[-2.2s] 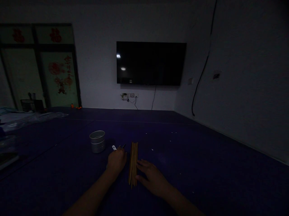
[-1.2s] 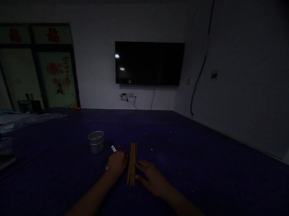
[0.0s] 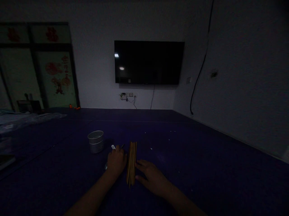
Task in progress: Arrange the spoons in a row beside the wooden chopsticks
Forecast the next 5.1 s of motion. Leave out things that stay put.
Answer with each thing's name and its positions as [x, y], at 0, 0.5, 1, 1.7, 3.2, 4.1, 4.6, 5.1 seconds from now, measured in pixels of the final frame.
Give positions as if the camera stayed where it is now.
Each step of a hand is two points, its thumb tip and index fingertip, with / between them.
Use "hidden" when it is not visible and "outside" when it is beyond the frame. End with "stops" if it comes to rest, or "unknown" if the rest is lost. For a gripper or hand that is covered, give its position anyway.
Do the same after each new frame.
white ceramic soup spoon: [116, 151] [116, 150] [116, 150] [116, 150] [121, 150] [136, 153] [139, 150] [140, 153]
left hand: [125, 155]/[122, 154] [125, 155]/[123, 154] [126, 155]/[123, 154] [126, 155]/[124, 155] [119, 155]/[127, 151] [136, 157]/[140, 148] [141, 161]/[142, 146] [141, 165]/[141, 146]
right hand: [136, 179]/[131, 165] [136, 179]/[131, 165] [137, 179]/[132, 165] [136, 178]/[132, 164] [137, 179]/[132, 165] [140, 166]/[135, 157] [143, 160]/[139, 164] [141, 158]/[139, 164]

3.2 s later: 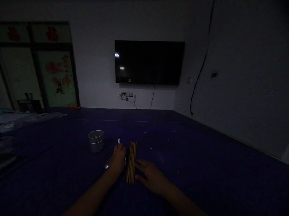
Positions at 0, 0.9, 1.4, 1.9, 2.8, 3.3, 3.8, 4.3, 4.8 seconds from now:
white ceramic soup spoon: [121, 150] [136, 152] [139, 149] [139, 153] [145, 154] [146, 154] [142, 159] [141, 159] [140, 160]
left hand: [119, 155]/[126, 150] [136, 156]/[140, 148] [141, 161]/[141, 146] [141, 164]/[141, 146] [142, 171]/[150, 164] [142, 171]/[150, 160] [142, 170]/[148, 160] [143, 169]/[147, 162] [140, 169]/[146, 160]
right hand: [136, 178]/[131, 164] [140, 166]/[135, 156] [143, 160]/[139, 163] [141, 158]/[139, 164] [142, 165]/[141, 171] [143, 166]/[142, 170] unknown

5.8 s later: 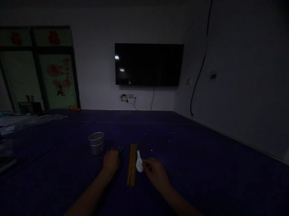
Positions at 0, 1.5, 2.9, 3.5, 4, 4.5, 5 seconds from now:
metal spoon: [118, 153] [154, 154] hidden [147, 161] [147, 161] [147, 164] [148, 166]
left hand: [115, 156]/[116, 156] [144, 168]/[148, 158] [134, 165]/[139, 156] stops
right hand: [144, 164]/[140, 165] [155, 148]/[151, 157] unknown

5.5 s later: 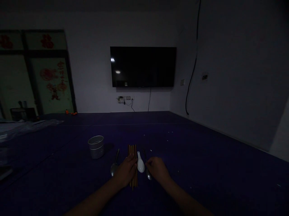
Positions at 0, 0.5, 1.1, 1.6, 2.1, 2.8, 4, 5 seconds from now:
metal spoon: [116, 164] [116, 164] [116, 164] [116, 164] [116, 164] [116, 164] [118, 154] [118, 155]
left hand: [136, 165]/[138, 159] [136, 167]/[138, 159] [134, 167]/[138, 159] [133, 166]/[138, 159] [134, 165]/[138, 160] [136, 165]/[137, 158] [124, 159]/[124, 158] [117, 162]/[117, 159]
right hand: [147, 163]/[145, 166] [146, 165]/[146, 169] [145, 163]/[145, 170] [142, 164]/[143, 169] [139, 171]/[139, 165] [140, 177]/[142, 169] [141, 166]/[140, 163] [142, 166]/[140, 162]

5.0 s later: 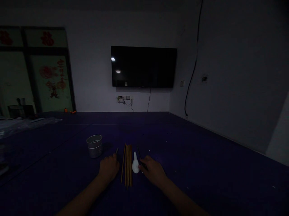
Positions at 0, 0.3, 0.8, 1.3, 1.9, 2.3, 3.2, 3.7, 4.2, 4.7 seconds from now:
metal spoon: [116, 155] [124, 150] [139, 159] [144, 156] [143, 153] [156, 143] [148, 160] [146, 161] [146, 158] [146, 158]
left hand: [115, 162]/[115, 159] [121, 159]/[124, 150] [131, 170]/[138, 157] [135, 171]/[136, 159] [135, 169]/[135, 156] [131, 165]/[132, 155] [132, 167]/[135, 161] [133, 168]/[135, 161] [133, 165]/[134, 165] [130, 161]/[130, 164]
right hand: [140, 166]/[138, 162] [140, 161]/[139, 158] [135, 161]/[135, 172] [144, 153]/[142, 163] [138, 158]/[138, 165] [153, 147]/[150, 151] [150, 160]/[147, 165] [150, 160]/[147, 165] [145, 160]/[144, 162] [145, 162]/[143, 164]

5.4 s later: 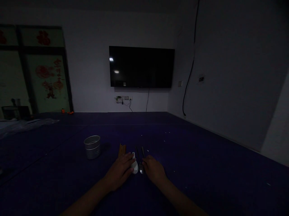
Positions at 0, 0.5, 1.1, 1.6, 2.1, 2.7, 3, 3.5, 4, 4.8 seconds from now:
white ceramic soup spoon: [135, 164] [134, 164] [129, 162] stops
metal spoon: [140, 164] [140, 164] [140, 163] [138, 163] [136, 163] stops
metal spoon: [144, 158] [144, 158] [143, 158] [142, 158] [138, 158] stops
left hand: [132, 170]/[137, 160] [134, 175]/[139, 168] [132, 168]/[134, 168] [132, 168]/[134, 167] [132, 169]/[134, 168] [132, 169]/[135, 168] stops
right hand: [144, 162]/[141, 163] [144, 162]/[141, 163] [142, 165]/[139, 163] [140, 165]/[137, 163] [137, 165]/[135, 164] stops

